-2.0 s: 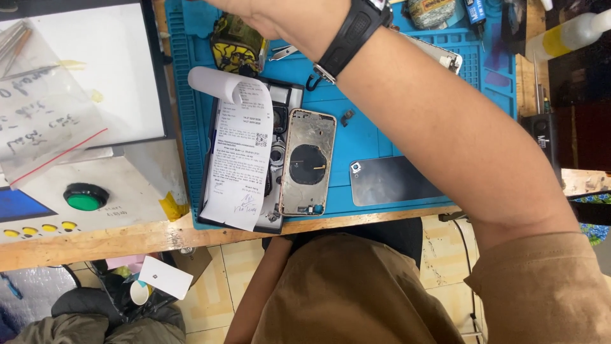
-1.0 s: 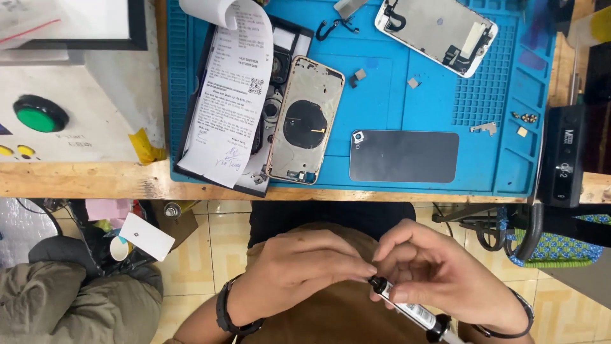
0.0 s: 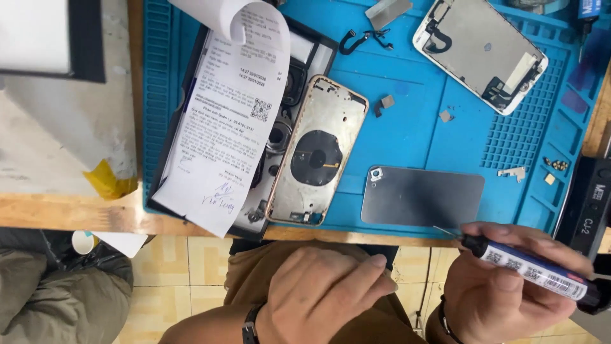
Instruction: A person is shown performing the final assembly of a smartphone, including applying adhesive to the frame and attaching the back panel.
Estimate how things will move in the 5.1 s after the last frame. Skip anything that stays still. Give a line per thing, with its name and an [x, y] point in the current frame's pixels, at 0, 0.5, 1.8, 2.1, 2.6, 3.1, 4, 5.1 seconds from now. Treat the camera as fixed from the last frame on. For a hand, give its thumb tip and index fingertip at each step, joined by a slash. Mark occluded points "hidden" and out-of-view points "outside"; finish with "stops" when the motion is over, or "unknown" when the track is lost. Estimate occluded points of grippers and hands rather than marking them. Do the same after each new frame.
glue syringe with barcode label: [535, 271] [496, 242] [453, 194] [455, 196] [455, 195] [453, 194] [451, 192] [477, 215]
left hand: [388, 276]/[386, 258] [393, 223]/[368, 190] [390, 216]/[380, 185] [388, 215]/[380, 184] [387, 212]/[378, 182] [385, 210]/[377, 181] [386, 210]/[375, 180] [381, 221]/[374, 196]
right hand: [506, 268]/[519, 243] [475, 222]/[475, 222] [420, 174]/[430, 179] [424, 179]/[433, 184] [423, 179]/[431, 186] [419, 178]/[430, 184] [421, 177]/[429, 181] [451, 197]/[452, 208]

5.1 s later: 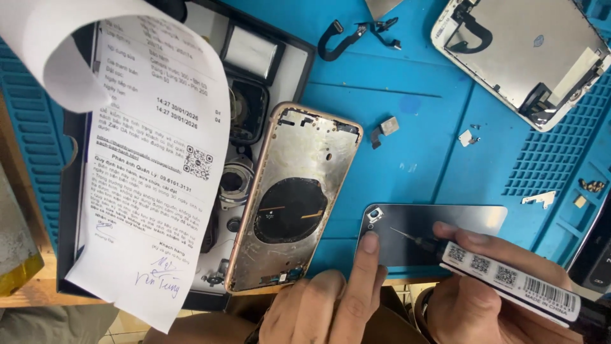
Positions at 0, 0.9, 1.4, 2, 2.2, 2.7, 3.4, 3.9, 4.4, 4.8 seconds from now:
glue syringe with barcode label: [514, 280] [528, 284] [508, 285] [494, 279] [494, 278] [589, 310] outside hidden hidden hidden
phone back glass panel, pink outside and dark inside: [430, 238] [430, 238] [438, 233] [435, 233] [435, 233] [435, 233] [445, 264] outside outside outside
left hand: [383, 266]/[374, 240] [394, 263]/[370, 222] [392, 267]/[360, 233] [393, 268]/[365, 239] [393, 268]/[364, 239] [419, 280]/[356, 253] outside unknown
right hand: [482, 257]/[475, 256] [492, 268]/[480, 256] [460, 261]/[469, 237] [447, 252]/[462, 235] [447, 251]/[461, 235] [572, 311]/[600, 290] outside outside outside outside

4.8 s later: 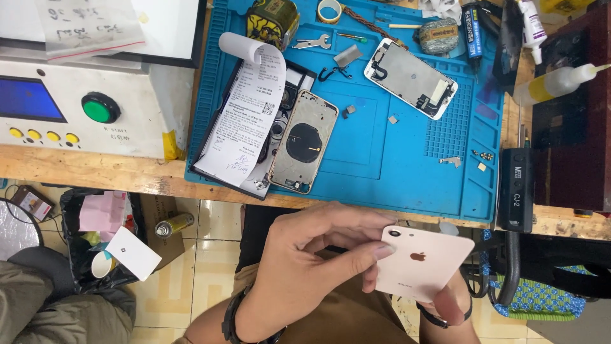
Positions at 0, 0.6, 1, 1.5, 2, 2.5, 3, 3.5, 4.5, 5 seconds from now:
glue syringe with barcode label: hidden [427, 298] [483, 292] [433, 231] [433, 249] [425, 236] [422, 226] [421, 230] [424, 224] [438, 217]
phone back glass panel, pink outside and dark inside: [418, 264] [394, 281] [344, 265] [359, 234] [362, 222] [361, 224] [361, 223] [362, 224] stops
left hand: [385, 252]/[389, 221] [392, 321]/[401, 229] [313, 253]/[386, 228] [336, 196]/[390, 201] [338, 188]/[392, 197] [337, 187]/[391, 197] [339, 186]/[392, 197] [339, 189]/[392, 198] [340, 192]/[392, 200] [344, 196]/[390, 198]
right hand: [460, 317]/[377, 245] [372, 285]/[413, 289] [553, 302]/[531, 314] [502, 210]/[495, 245] [509, 225]/[506, 256] [504, 222]/[508, 249] [491, 210]/[494, 242] [499, 219]/[500, 249] [495, 208]/[502, 242] [499, 203]/[499, 237]

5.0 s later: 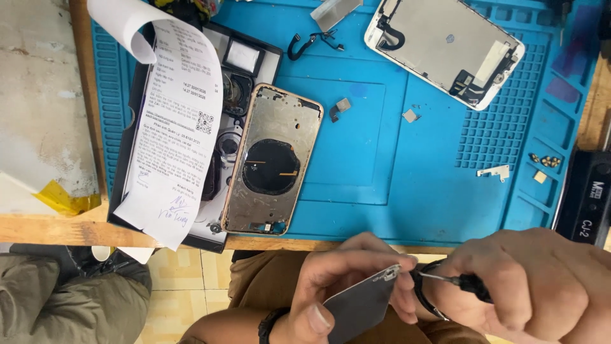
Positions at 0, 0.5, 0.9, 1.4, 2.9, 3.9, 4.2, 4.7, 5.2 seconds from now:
glue syringe with barcode label: [477, 287] [526, 342] hidden hidden outside outside outside outside outside
phone back glass panel, pink outside and dark inside: [360, 306] outside [435, 324] outside outside outside outside outside outside
left hand: [326, 305]/[404, 262] outside outside outside outside/[381, 281] outside/[383, 277] outside/[387, 285] outside/[394, 289] outside/[389, 292]
right hand: [595, 298]/outside outside/[471, 272] outside outside/[429, 343] outside outside outside outside outside

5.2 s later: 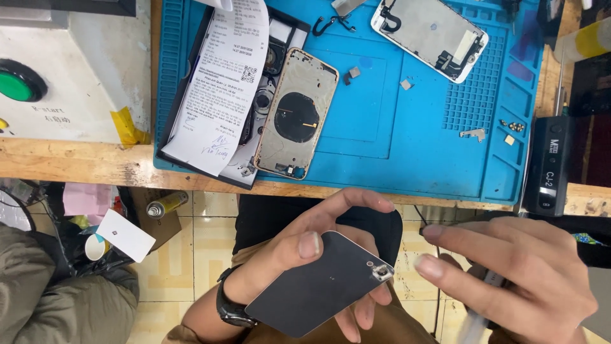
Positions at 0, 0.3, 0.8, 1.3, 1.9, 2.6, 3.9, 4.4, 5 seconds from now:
glue syringe with barcode label: [489, 285] [482, 285] [479, 298] [476, 292] [476, 293] [498, 294] [476, 322] [474, 343] [488, 269]
phone back glass panel, pink outside and dark inside: [319, 284] [317, 285] [317, 283] [317, 280] [318, 281] [362, 280] [381, 291] [368, 309] [345, 267]
left hand: [318, 231]/[388, 207] [315, 238]/[386, 210] [321, 233]/[388, 208] [321, 233]/[390, 208] [322, 232]/[392, 209] outside/[363, 208] [404, 343]/[394, 259] outside/[388, 267] [298, 259]/[366, 229]
right hand: [450, 329]/[416, 254] [448, 338]/[414, 258] [417, 275]/[406, 263] [417, 275]/[401, 264] [421, 279]/[399, 264] [453, 276]/[464, 255] [424, 302]/[453, 295] [415, 310]/[430, 309] [564, 299]/[558, 307]

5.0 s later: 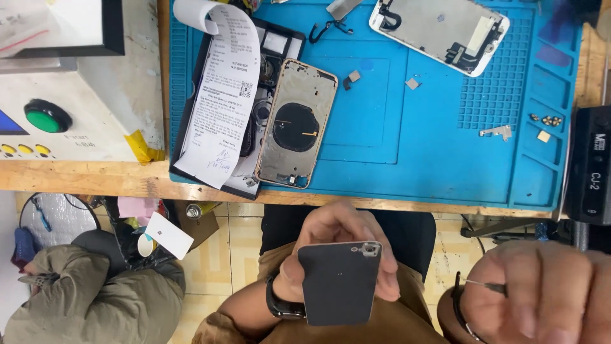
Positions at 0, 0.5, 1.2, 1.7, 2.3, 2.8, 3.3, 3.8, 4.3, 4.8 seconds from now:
glue syringe with barcode label: [506, 290] [469, 233] [453, 212] [446, 210] [520, 188] [468, 213] [468, 205] [475, 206] [471, 209] [534, 240]
phone back glass panel, pink outside and dark inside: [339, 283] [352, 249] [350, 236] [349, 236] [343, 239] [345, 244] [346, 241] [347, 240] [346, 239] [384, 260]
left hand: [289, 273]/[365, 241] [313, 241]/[369, 216] [311, 233]/[366, 209] [312, 233]/[365, 210] [308, 223]/[371, 216] [321, 222]/[376, 214] [322, 223]/[372, 217] [320, 221]/[372, 212] [321, 219]/[374, 211] [437, 305]/[402, 227]
right hand: [600, 336]/[594, 343] [509, 224]/[503, 254] [474, 208]/[488, 236] [468, 207]/[484, 236] [488, 180]/[473, 183] [405, 215]/[392, 199] [405, 211]/[391, 205] [409, 209]/[394, 201] [401, 211]/[394, 200] [514, 217]/[477, 242]

